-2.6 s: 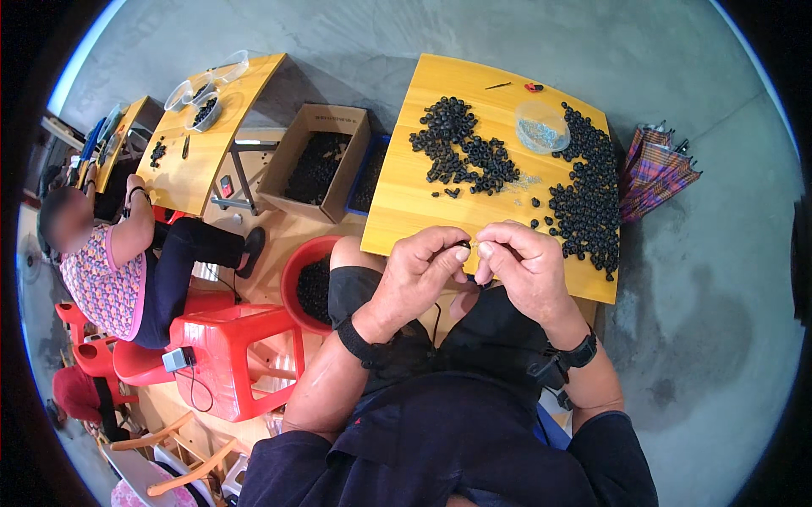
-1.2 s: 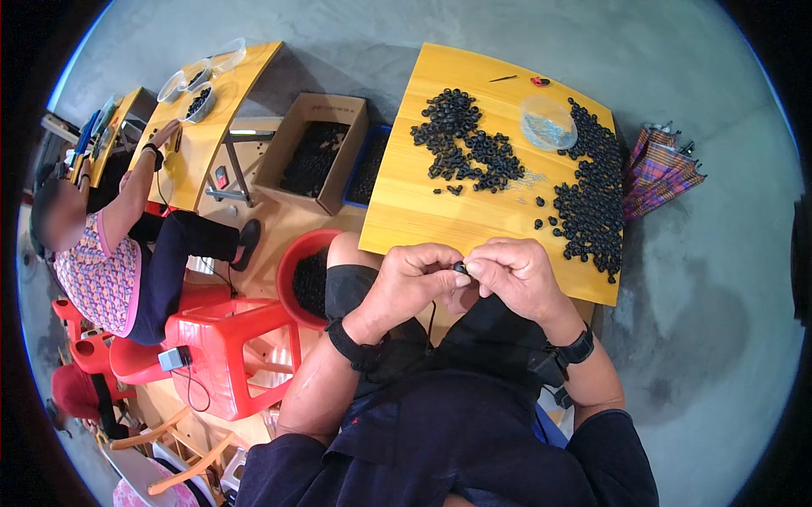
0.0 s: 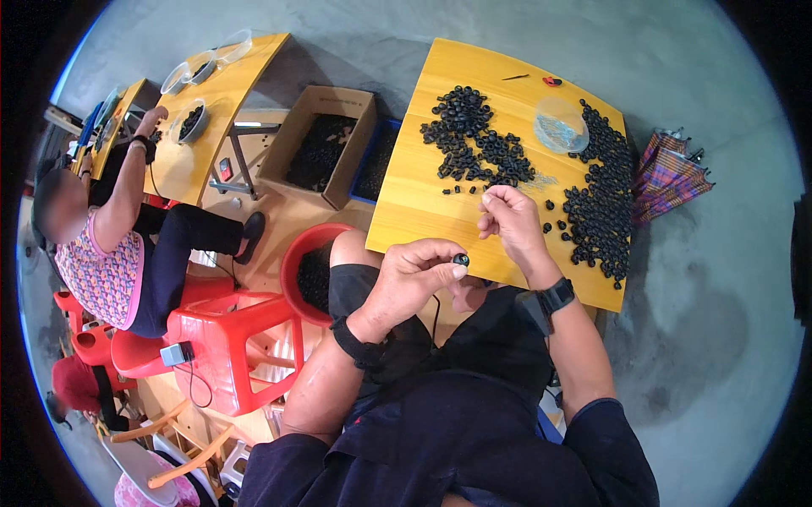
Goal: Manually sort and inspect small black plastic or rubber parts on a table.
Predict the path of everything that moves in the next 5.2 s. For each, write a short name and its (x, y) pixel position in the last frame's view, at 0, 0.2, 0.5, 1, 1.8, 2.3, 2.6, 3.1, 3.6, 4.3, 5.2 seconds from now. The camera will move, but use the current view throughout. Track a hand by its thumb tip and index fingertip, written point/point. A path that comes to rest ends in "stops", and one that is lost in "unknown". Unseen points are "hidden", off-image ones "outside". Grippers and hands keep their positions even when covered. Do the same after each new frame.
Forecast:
black rounded plastic cap: (461, 260) (464, 258) (466, 261) (472, 268) (480, 274) (476, 277) (475, 281) (476, 288) (477, 296) (485, 310) (494, 304)
small black plastic plunger: (486, 189) (491, 216) (500, 232) (509, 249) (494, 271) (487, 278) (485, 282) hidden hidden hidden hidden
left hand: (460, 271)/(465, 257) (464, 268)/(467, 253) (466, 273)/(470, 257) (470, 281)/(475, 261) (478, 285)/(485, 276) (477, 288)/(483, 279) (478, 294)/(480, 285) (481, 298)/(481, 291) (483, 304)/(483, 299) (490, 322)/(488, 317) (498, 317)/(499, 310)
right hand: (485, 198)/(482, 201) (504, 207)/(492, 210) (514, 223)/(497, 223) (522, 246)/(507, 241) (505, 275)/(496, 266) (493, 283)/(487, 278) (495, 284)/(485, 279) (494, 284)/(488, 290) (487, 293)/(482, 298) (496, 308)/(486, 309) (508, 297)/(497, 295)

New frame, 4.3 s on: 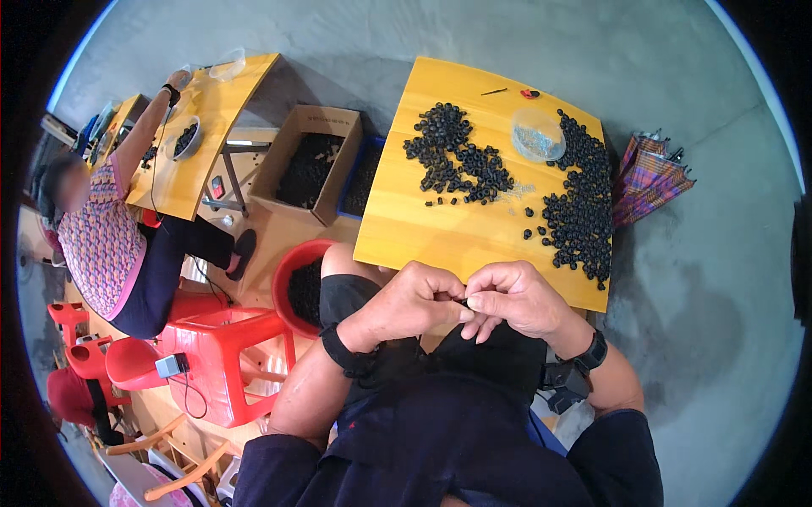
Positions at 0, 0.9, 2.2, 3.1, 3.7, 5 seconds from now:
left hand: (468, 313)/(466, 309) (476, 306)/(477, 300) (476, 306)/(477, 292) (481, 315)/(481, 304) (476, 308)/(481, 296) (396, 231)/(385, 214)
right hand: (473, 297)/(464, 301) (484, 285)/(474, 285) (488, 270)/(476, 299) (478, 289)/(470, 322) (473, 283)/(457, 309) (512, 239)/(519, 227)

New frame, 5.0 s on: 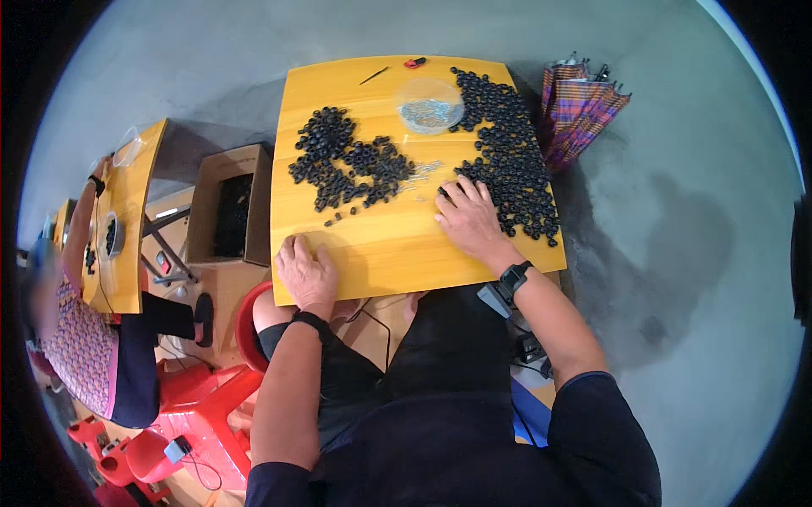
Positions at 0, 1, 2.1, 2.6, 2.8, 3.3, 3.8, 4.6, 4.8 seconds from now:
left hand: (319, 250)/(303, 237) (310, 256)/(294, 244) (307, 261)/(292, 250) (314, 258)/(298, 248) stops
right hand: (441, 216)/(443, 200) (459, 211)/(470, 184) (509, 217)/(537, 196) (520, 204)/(542, 185) (493, 205)/(506, 181) (454, 205)/(454, 196) (411, 208)/(405, 195) (372, 202)/(381, 199) (369, 203)/(381, 203)

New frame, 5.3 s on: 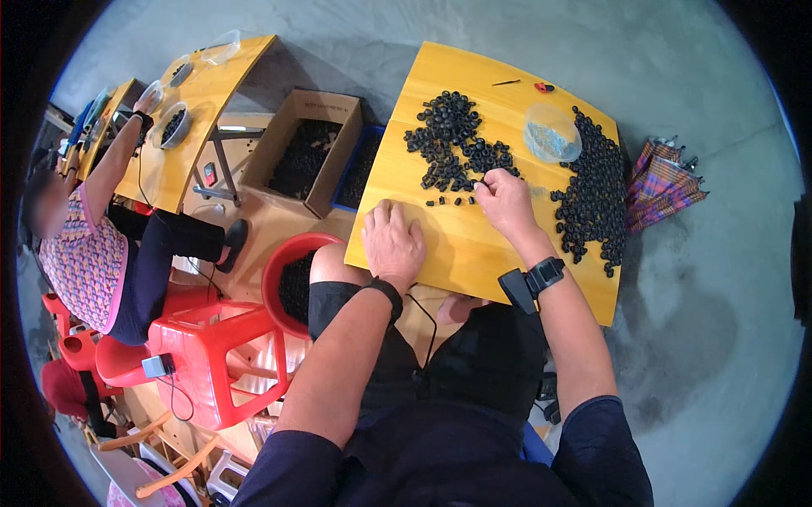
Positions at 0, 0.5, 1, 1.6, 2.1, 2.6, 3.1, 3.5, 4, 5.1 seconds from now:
black rounded plastic cap: hidden (472, 226) (457, 267) (441, 257) (430, 252) (427, 250) (448, 263) (456, 272) stops
tiny metal spring: hidden hidden hidden hidden hidden (526, 216) (504, 240) (469, 273) hidden hidden
left hand: (413, 225)/(398, 207) (425, 230)/(424, 219) (455, 267)/(459, 266) (450, 276)/(452, 276) (435, 255)/(434, 253) (432, 256)/(429, 251) (450, 269)/(452, 259) (457, 283)/(460, 270) (455, 288)/(461, 280) (454, 281)/(460, 268)
right hand: (477, 185)/(486, 188) (471, 233)/(473, 221) (461, 273)/(461, 262) (466, 281)/(467, 277) (528, 222)/(529, 213) (527, 218)/(526, 213) (511, 245)/(506, 243) (481, 273)/(477, 272) (470, 293)/(469, 292) (468, 212)/(469, 200)

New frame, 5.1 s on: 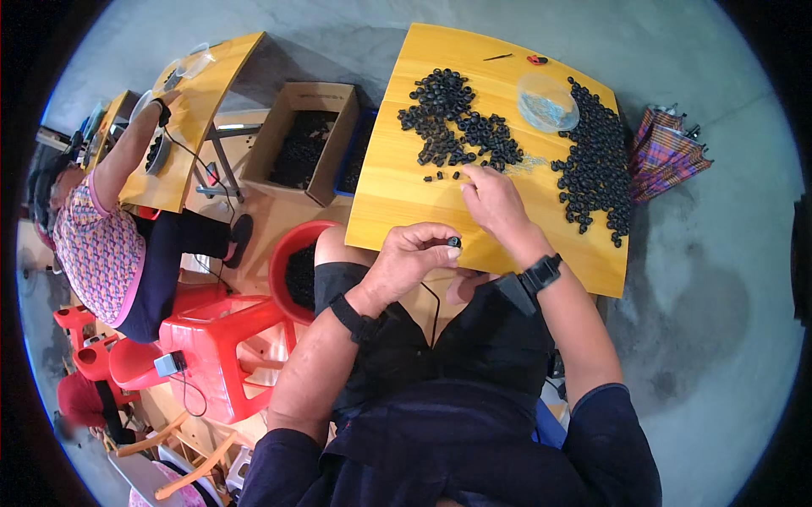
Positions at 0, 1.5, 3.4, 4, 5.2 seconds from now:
black rounded plastic cap: (454, 242) (457, 241) (457, 255) (461, 278) (471, 272)
small black plastic plunger: (457, 175) (470, 238) hidden hidden hidden
left hand: (454, 251)/(460, 238) (457, 251)/(464, 237) (461, 264)/(465, 255) (465, 291)/(467, 284) (479, 287)/(482, 274)
right hand: (466, 183)/(466, 172) (480, 239)/(470, 233) (476, 249)/(467, 252) (477, 274)/(469, 278) (480, 259)/(474, 302)

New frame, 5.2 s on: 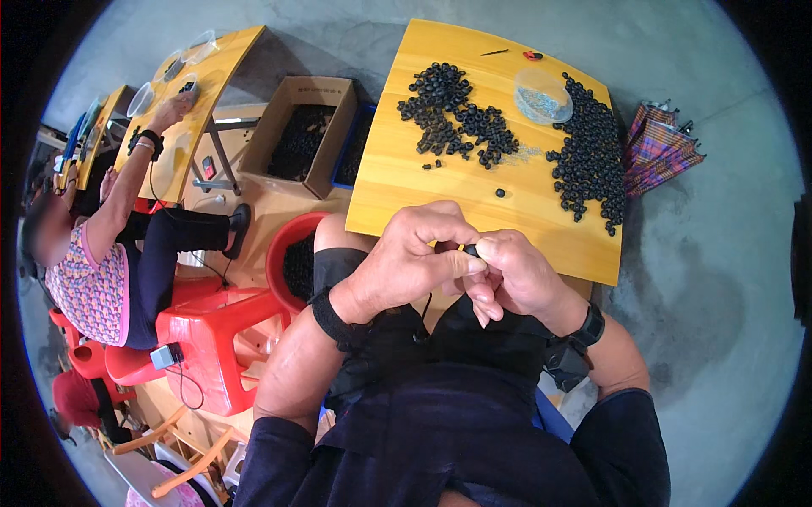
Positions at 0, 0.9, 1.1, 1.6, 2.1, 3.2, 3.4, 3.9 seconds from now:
black rounded plastic cap: (472, 250) (543, 204) (551, 196) stops
black rounded plastic cap: (500, 193) (500, 193) (500, 193) (500, 193) (500, 193) (492, 197) (487, 207) (485, 225)
tiny metal spring: hidden hidden hidden hidden hidden (514, 192) (505, 198) (497, 227)
left hand: (479, 265)/(481, 253) (430, 213)/(425, 199) (429, 205)/(426, 196) (411, 186)/(409, 181) (412, 192)/(411, 186) (492, 206)/(488, 197) (487, 217)/(483, 209) (482, 238)/(482, 225)
right hand: (479, 238)/(474, 281) (536, 212)/(547, 213) (547, 210)/(558, 210) (498, 177)/(508, 178) (499, 170)/(502, 173) (522, 189)/(517, 187) (515, 197)/(509, 195) (507, 226)/(500, 224)

